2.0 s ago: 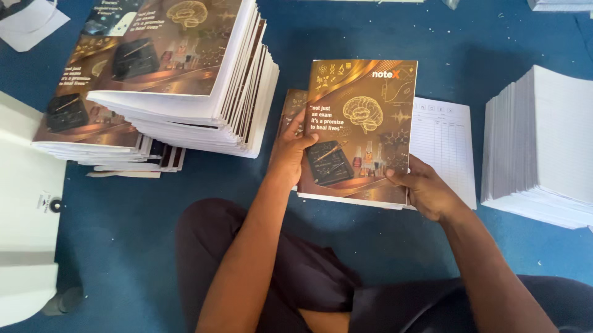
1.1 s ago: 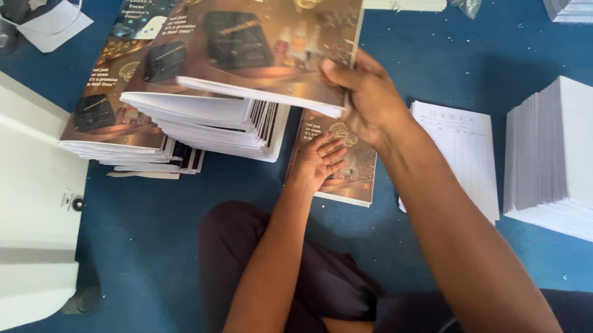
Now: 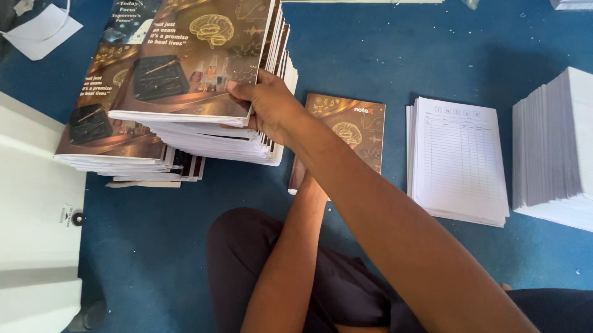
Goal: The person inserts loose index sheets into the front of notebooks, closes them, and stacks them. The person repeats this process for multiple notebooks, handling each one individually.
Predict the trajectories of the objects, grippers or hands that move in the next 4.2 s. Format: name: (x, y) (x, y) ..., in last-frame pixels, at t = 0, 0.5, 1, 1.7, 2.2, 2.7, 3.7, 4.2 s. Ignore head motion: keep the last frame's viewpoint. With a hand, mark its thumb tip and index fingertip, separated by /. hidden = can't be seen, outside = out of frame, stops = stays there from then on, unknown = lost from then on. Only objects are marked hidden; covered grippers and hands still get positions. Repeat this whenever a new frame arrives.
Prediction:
left hand: (345, 150)/(345, 147) (338, 146)/(346, 145) (334, 138)/(345, 139) (334, 139)/(342, 138) (335, 141)/(343, 144) (344, 145)/(350, 146) (402, 223)/(419, 199) (400, 224)/(419, 201)
right hand: (229, 84)/(231, 80) (232, 82)/(241, 78) (230, 79)/(233, 76) (234, 93)/(264, 83) (302, 76)/(314, 56) (418, 157)/(432, 139) (451, 202)/(494, 209) (452, 204)/(506, 193)

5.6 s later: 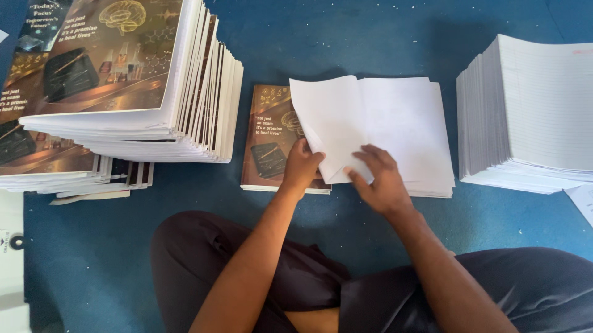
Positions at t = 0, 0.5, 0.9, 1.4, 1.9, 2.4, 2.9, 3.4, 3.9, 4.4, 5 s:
folded white index sheet: (363, 132) (358, 138) (358, 141) (357, 143) (360, 141) (362, 141) (364, 141) (363, 141) (365, 140) (368, 139) (333, 138)
bundle of lined white pages: (553, 104) (553, 104) (553, 104) (553, 104) (553, 104) (553, 104) (539, 105) (535, 94) (471, 85) (443, 100) (407, 103)
left hand: (324, 154)/(317, 140) (302, 154)/(297, 143) (301, 145)/(285, 150) (295, 165)/(271, 140) (305, 155)/(296, 138) (304, 156)/(295, 140) (307, 156)/(297, 140) (308, 156)/(299, 140) (308, 156)/(299, 140) (310, 153)/(301, 139) (342, 151)/(341, 138)
right hand: (350, 173)/(356, 156) (362, 180)/(372, 168) (359, 182)/(372, 169) (394, 154)/(398, 144) (512, 125)/(521, 114) (578, 136)/outside (564, 142)/outside (584, 121)/(592, 118) (528, 113)/(526, 106) (500, 120)/(502, 114) (453, 124)/(454, 111)

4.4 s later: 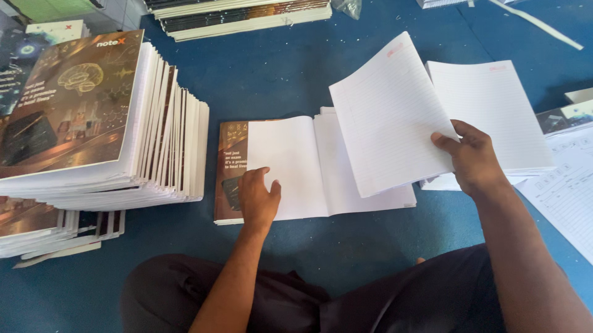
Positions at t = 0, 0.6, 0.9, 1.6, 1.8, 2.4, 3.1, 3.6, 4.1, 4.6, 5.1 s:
folded white index sheet: (321, 166) (280, 174) (280, 174) (280, 174) (280, 174) (280, 174) (308, 170) (307, 171) (303, 167) (350, 153) (337, 151)
bundle of lined white pages: (394, 118) (361, 127) (346, 126) (329, 127) (342, 146) (335, 148) (362, 145) (357, 151) (354, 153) hidden hidden
left hand: (277, 182)/(267, 169) (305, 178)/(302, 165) (341, 155)/(329, 140) (328, 132)/(329, 134) (329, 139)/(335, 142) (294, 150)/(302, 144) (276, 194)/(243, 180) (258, 194)/(231, 162) (264, 169)/(282, 168) (326, 208)/(324, 186) (286, 172)/(280, 158)
right hand: (437, 135)/(441, 128) (395, 145)/(396, 132) (379, 151)/(382, 134) (354, 168)/(353, 153) (371, 139)/(373, 144) (357, 160)/(365, 149) (382, 151)/(386, 136) (379, 156)/(384, 143) (375, 160)/(383, 148) (375, 158)/(376, 145) (369, 153)/(368, 143)

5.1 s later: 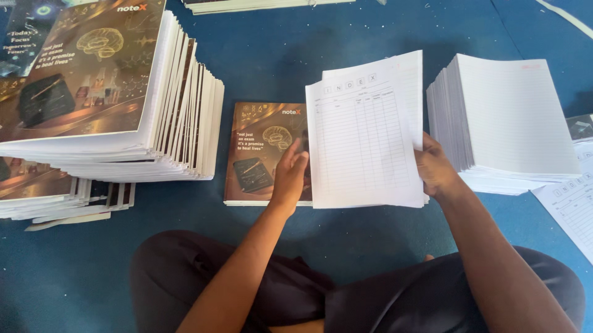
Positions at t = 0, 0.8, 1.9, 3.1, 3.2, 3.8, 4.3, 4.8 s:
folded white index sheet: (366, 137) (350, 148) (344, 152) (344, 153) (343, 151) (341, 148) (352, 144) (382, 134)
left hand: (305, 156)/(298, 143) (305, 153)/(306, 139) (304, 155)/(311, 155) (311, 151)/(324, 146) (309, 149)/(322, 144) (308, 151)/(313, 145) (306, 150)/(311, 154) (289, 218)/(289, 176)
right hand: (394, 144)/(392, 133) (374, 161)/(377, 139) (366, 164)/(369, 144) (385, 138)/(368, 142) (397, 131)/(371, 139) (363, 165)/(368, 152) (374, 162)/(377, 148) (398, 149)/(402, 138)

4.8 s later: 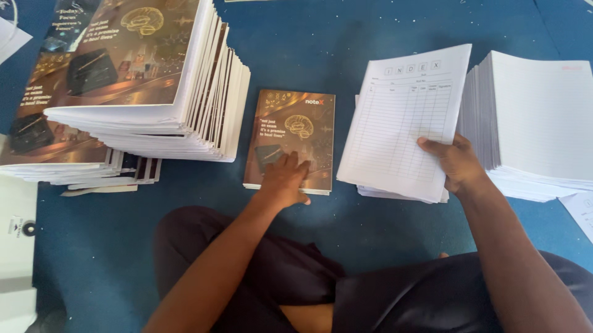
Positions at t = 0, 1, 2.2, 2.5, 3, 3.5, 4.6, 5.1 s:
folded white index sheet: (404, 125) (375, 141) (370, 156) (390, 133) (409, 126) (400, 197) hidden hidden
brown noteX notebook cover: (292, 140) (293, 129) (312, 121) (321, 120) (348, 138) (354, 140) (360, 137) (361, 133)
left hand: (305, 205)/(307, 164) (311, 157)/(306, 155) (282, 137)/(276, 127) (283, 131)/(278, 116) (294, 132)/(299, 118) (298, 135)/(301, 118) (304, 137)/(306, 121) (307, 138)/(306, 120)
right hand: (419, 141)/(424, 131) (389, 154)/(395, 146) (376, 156)/(380, 146) (382, 149)/(385, 137) (383, 155)/(379, 144) (381, 161)/(379, 148) (386, 160)/(384, 151) (384, 165)/(381, 153)

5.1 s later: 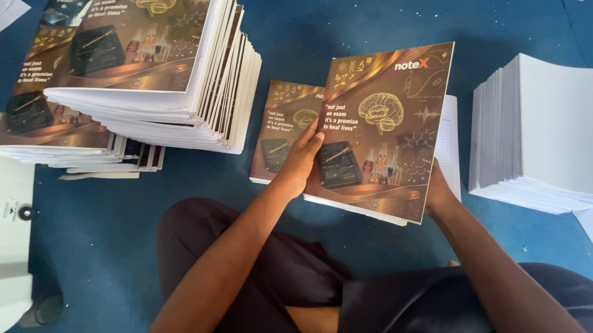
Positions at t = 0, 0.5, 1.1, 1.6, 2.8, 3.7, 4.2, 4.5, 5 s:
brown noteX notebook cover: (380, 132) (381, 137) (378, 136) (368, 135) (367, 111) outside (121, 12) (138, 22) (134, 24)
left hand: (323, 134)/(323, 115) (326, 135)/(335, 130) (329, 138)/(337, 134) (323, 134)/(331, 132) (292, 114)/(311, 119) (300, 129)/(304, 132) (313, 153)/(315, 143) (314, 152)/(317, 143) (313, 141)/(316, 139)
right hand: (400, 167)/(397, 154) (399, 167)/(397, 154) (397, 167)/(397, 156) (397, 164)/(397, 148) (408, 153)/(408, 127) (214, 19)/outside (173, 43)/(176, 32) (184, 52)/(186, 42) (180, 50)/(191, 47)

